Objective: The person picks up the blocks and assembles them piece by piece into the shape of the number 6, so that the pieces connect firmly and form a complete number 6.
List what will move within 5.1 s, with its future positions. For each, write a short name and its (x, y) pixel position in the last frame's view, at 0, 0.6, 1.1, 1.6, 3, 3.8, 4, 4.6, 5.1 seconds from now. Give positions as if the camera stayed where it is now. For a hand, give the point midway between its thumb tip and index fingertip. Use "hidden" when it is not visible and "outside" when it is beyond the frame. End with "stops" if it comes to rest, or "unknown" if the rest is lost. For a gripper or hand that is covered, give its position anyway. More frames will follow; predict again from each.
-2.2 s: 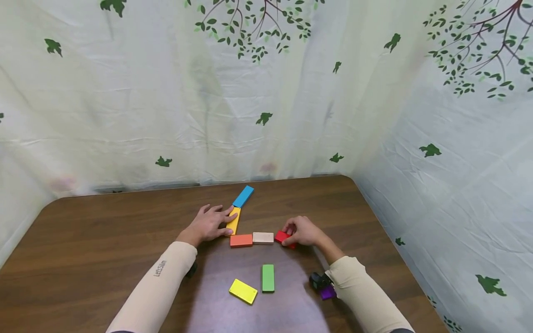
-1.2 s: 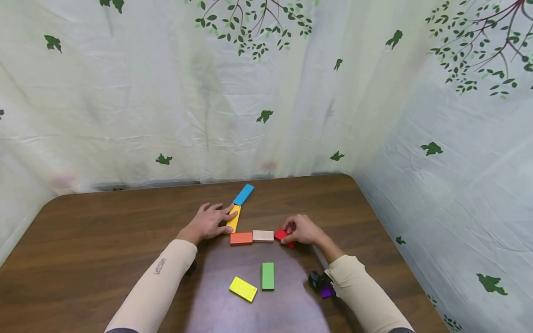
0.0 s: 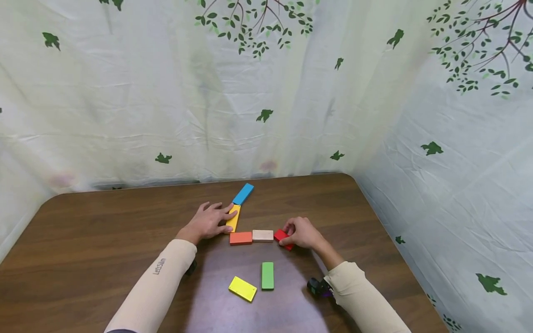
green block: (267, 276) (267, 276) (267, 276) (267, 276) (267, 276) (268, 275) (269, 275) (276, 273) (280, 271)
right hand: (274, 238) (274, 238) (274, 237) (275, 239) (260, 268) (260, 275) (262, 274) (269, 271) (273, 269)

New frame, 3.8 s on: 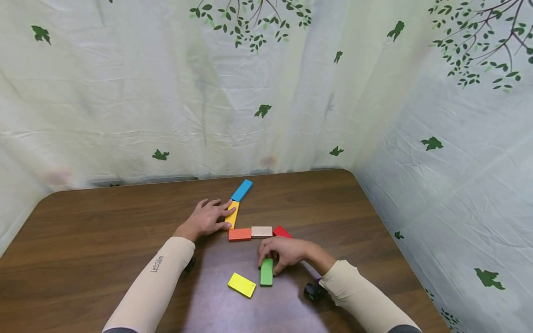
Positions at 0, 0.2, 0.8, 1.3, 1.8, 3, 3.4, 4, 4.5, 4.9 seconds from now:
green block: (266, 272) (268, 271) (275, 270) (279, 268) (282, 264) (287, 258) stops
right hand: (259, 271) (261, 271) (268, 268) (272, 266) (276, 263) (282, 257) (282, 257) unknown

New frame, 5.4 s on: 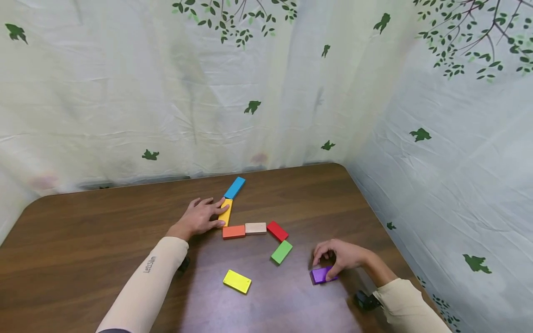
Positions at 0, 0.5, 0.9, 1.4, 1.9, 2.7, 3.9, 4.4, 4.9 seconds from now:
purple block: (324, 275) (324, 273) (319, 272) (311, 270) (297, 264) (270, 258) (256, 265) stops
right hand: (312, 273) (312, 277) (308, 276) (299, 273) (286, 266) (259, 261) (246, 266) stops

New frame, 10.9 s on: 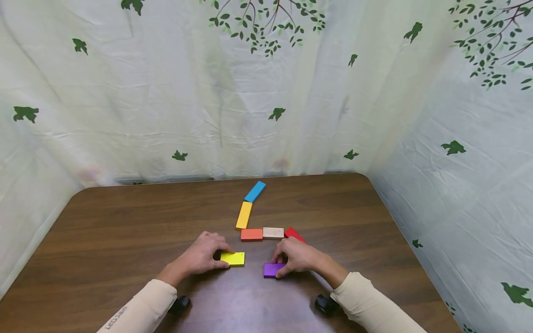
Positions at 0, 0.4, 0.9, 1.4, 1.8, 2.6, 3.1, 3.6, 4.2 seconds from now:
bright yellow block: (232, 259) (229, 253) (228, 247) (228, 242) (228, 240) (231, 237) stops
left hand: (224, 260) (223, 254) (223, 248) (223, 242) (224, 240) (227, 239) stops

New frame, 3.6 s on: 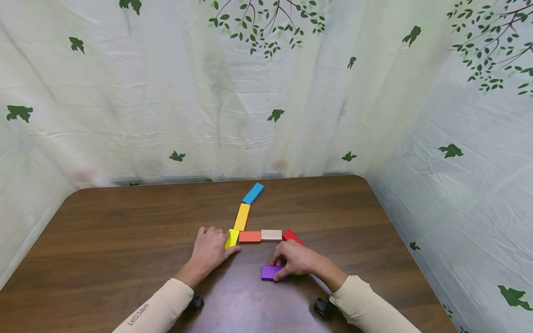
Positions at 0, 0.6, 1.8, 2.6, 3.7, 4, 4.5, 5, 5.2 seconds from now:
purple block: (273, 273) (273, 273) (273, 273) (273, 272) (273, 272) (273, 273) (271, 273) (263, 273) (259, 273)
left hand: (226, 243) (226, 243) (228, 236) (230, 230) stops
right hand: (265, 275) (265, 275) (265, 274) (265, 274) (265, 274) (265, 274) (263, 274) (256, 274) (252, 274)

